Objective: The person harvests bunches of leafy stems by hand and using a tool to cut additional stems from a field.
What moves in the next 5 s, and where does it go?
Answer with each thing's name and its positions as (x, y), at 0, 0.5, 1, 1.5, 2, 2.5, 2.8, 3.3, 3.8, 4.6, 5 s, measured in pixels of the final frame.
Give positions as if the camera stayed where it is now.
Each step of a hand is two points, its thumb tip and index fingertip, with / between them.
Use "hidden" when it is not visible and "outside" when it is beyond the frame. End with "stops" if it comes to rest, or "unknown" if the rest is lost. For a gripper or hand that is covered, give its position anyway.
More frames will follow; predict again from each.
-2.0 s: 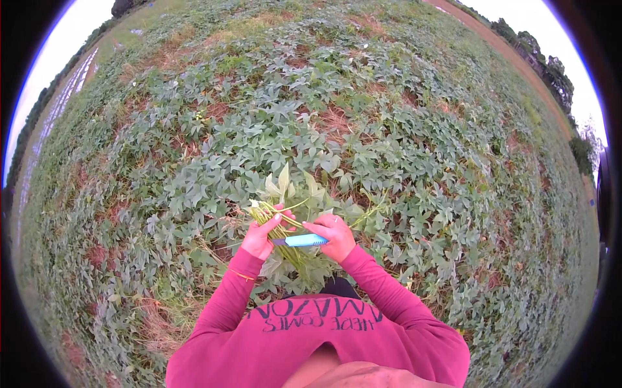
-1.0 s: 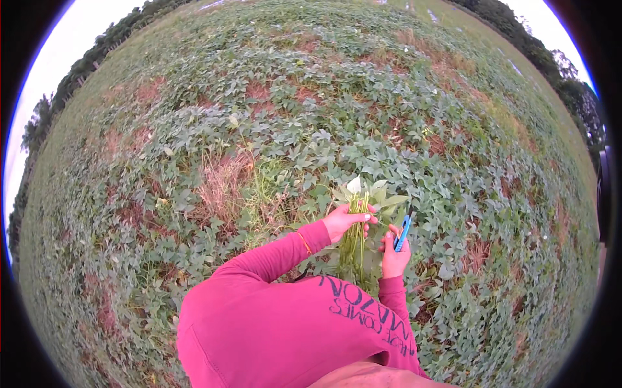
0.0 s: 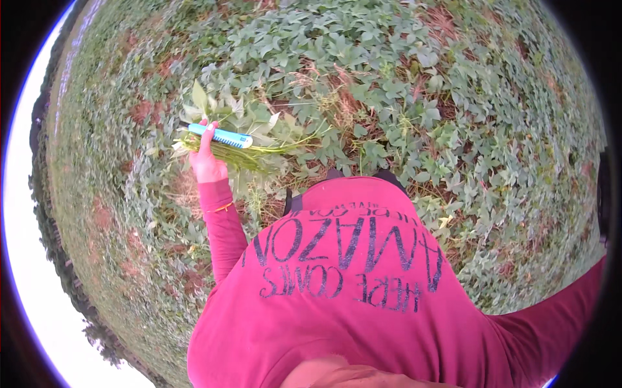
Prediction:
bunch of leafy green stems: (222, 147) (344, 100) (432, 105) (317, 56) (476, 94) (508, 136) (499, 76) (446, 94) (409, 85) (447, 97) (450, 98)
blue utility knife: (219, 135) (347, 95) (428, 114) (315, 81) (466, 104) (498, 149) (504, 124) (494, 155) (470, 129) (458, 93) (464, 123)
left hand: (214, 130)/(207, 122) (354, 91)/(350, 76) (435, 117)/(437, 104) (320, 79)/(313, 65) (470, 114)/(471, 100) (503, 155)/(504, 146) (494, 83)/(498, 84) (450, 98)/(448, 103) (415, 90)/(413, 92) (455, 102)/(451, 103) (453, 102)/(449, 102)

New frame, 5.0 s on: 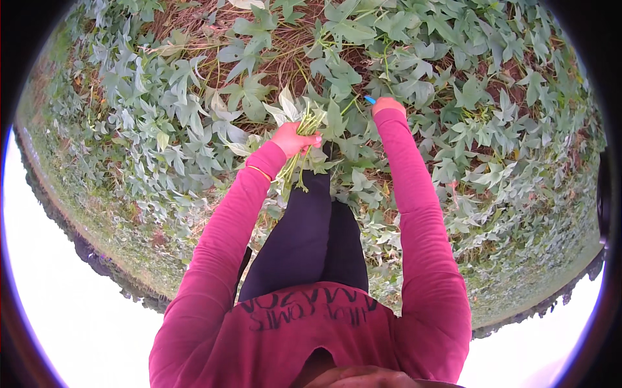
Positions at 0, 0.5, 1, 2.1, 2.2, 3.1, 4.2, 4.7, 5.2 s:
bunch of leafy green stems: (303, 134) (277, 186) (216, 188) (360, 169) (360, 172) (272, 192) (349, 98) (345, 98) (244, 155)
blue utility knife: (370, 100) (347, 171) (381, 119) (410, 175) (412, 182) (379, 77) (449, 84) (409, 126) (309, 75)
left hand: (310, 142)/(308, 137) (294, 193)/(294, 184) (253, 190)/(251, 170) (370, 188)/(370, 178) (370, 185)/(369, 175) (278, 204)/(282, 196) (377, 91)/(373, 87) (364, 78)/(365, 70) (258, 179)/(260, 169)
right hand: (367, 102)/(378, 107) (329, 177)/(334, 162) (374, 124)/(380, 119) (400, 170)/(403, 160) (404, 175)/(408, 166) (368, 82)/(378, 77) (441, 88)/(440, 94) (407, 133)/(415, 123) (326, 82)/(323, 75)

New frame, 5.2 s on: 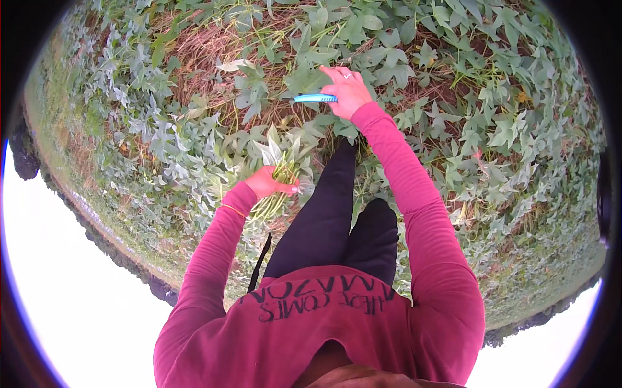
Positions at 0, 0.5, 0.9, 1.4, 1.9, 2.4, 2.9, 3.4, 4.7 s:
bunch of leafy green stems: (280, 173) (290, 140) (327, 115) (373, 151) (355, 134) (276, 170) (345, 125) (433, 132) (281, 112)
blue utility knife: (313, 98) (311, 130) (420, 69) (429, 92) (392, 139) (489, 144) (462, 99) (456, 178) (316, 95)
left hand: (294, 189)/(295, 181) (298, 120)/(302, 115) (338, 92)/(339, 88) (396, 160)/(395, 153) (361, 117)/(368, 103) (295, 167)/(299, 159) (366, 128)/(364, 123) (446, 141)/(438, 131) (289, 96)/(290, 83)
right hand: (329, 99)/(324, 94) (328, 138)/(325, 120) (409, 71)/(413, 79) (426, 92)/(419, 88) (377, 148)/(379, 138) (473, 145)/(477, 137) (472, 116)/(472, 109) (461, 183)/(467, 172) (310, 127)/(305, 110)

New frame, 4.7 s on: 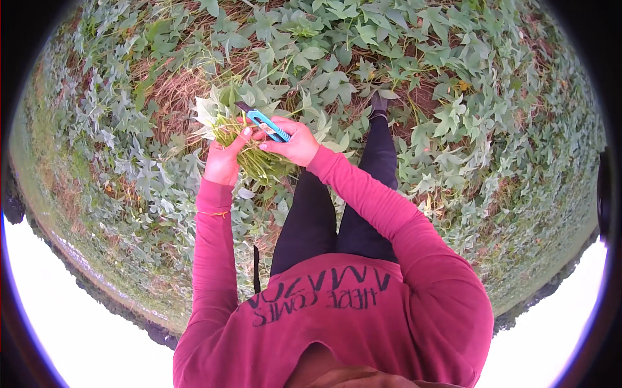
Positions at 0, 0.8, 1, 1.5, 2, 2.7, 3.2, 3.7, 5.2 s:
bunch of leafy green stems: (243, 141) (314, 132) (324, 120) (317, 153) (315, 157) (323, 142) (302, 135) (316, 192) (399, 58)
blue utility knife: (266, 125) (352, 121) (338, 127) (343, 105) (346, 91) (335, 102) (335, 127) (288, 107) (412, 74)
left hand: (247, 129)/(247, 119) (322, 112)/(319, 113) (335, 111)/(326, 118) (323, 137)/(316, 139) (322, 144)/(318, 143) (343, 138)/(335, 136) (294, 118)/(292, 112) (329, 192)/(329, 189) (413, 48)/(404, 50)
right hand: (265, 149)/(260, 137) (362, 119)/(352, 109) (348, 125)/(341, 119) (342, 90)/(349, 85) (347, 95)/(355, 93) (332, 111)/(332, 111) (334, 131)/(325, 122) (305, 102)/(299, 98) (423, 81)/(418, 68)

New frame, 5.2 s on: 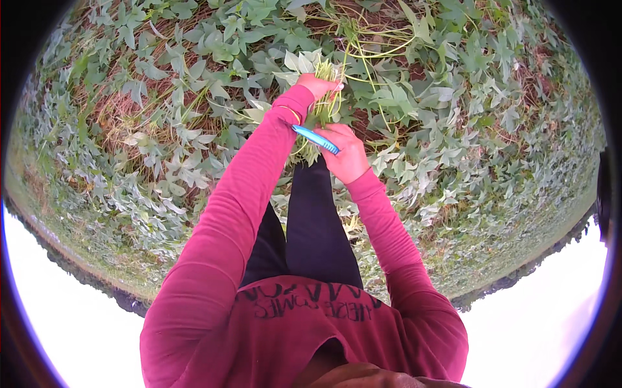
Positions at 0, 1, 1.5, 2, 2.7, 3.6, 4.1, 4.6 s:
bunch of leafy green stems: (323, 95) (246, 133) (210, 167) (226, 208) (232, 195) (308, 115) (285, 116) (280, 123)
blue utility knife: (315, 139) (353, 86) (249, 142) (223, 88) (230, 48) (336, 110) (342, 65) (339, 70)
left hand: (342, 84)/(334, 83) (271, 145)/(264, 136) (207, 146)/(211, 134) (236, 212)/(239, 204) (244, 189)/(245, 185) (314, 110)/(309, 107) (302, 116)/(298, 111) (297, 122)/(296, 115)
right hand: (329, 145)/(323, 131) (350, 97)/(361, 100) (245, 154)/(239, 139) (232, 96)/(231, 90) (239, 53)/(232, 44) (325, 119)/(327, 114) (349, 73)/(354, 75) (346, 79)/(353, 81)

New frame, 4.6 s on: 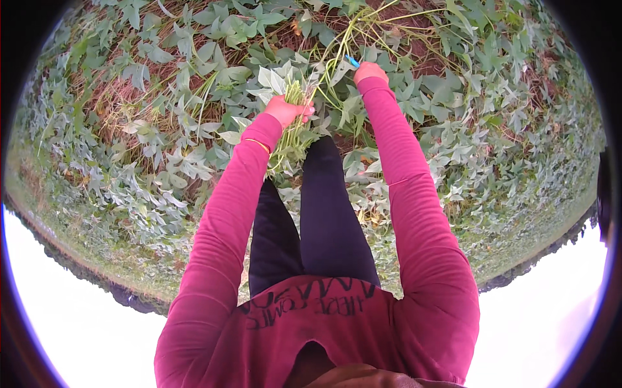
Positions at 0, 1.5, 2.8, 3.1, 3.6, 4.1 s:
bunch of leafy green stems: (294, 112) (170, 176) (166, 254) (216, 235) (204, 235) (175, 214)
blue utility knife: (352, 61) (178, 127) (297, 15) (351, 104) (364, 167) (296, 56)
left hand: (312, 111)/(310, 104) (185, 178)/(178, 165) (168, 244)/(165, 240) (215, 231)/(220, 226) (212, 236)/(212, 233) (181, 215)/(183, 210)
right hand: (359, 70)/(366, 73) (197, 156)/(191, 141) (302, 45)/(307, 39) (351, 126)/(368, 124) (359, 184)/(378, 177) (295, 82)/(306, 65)

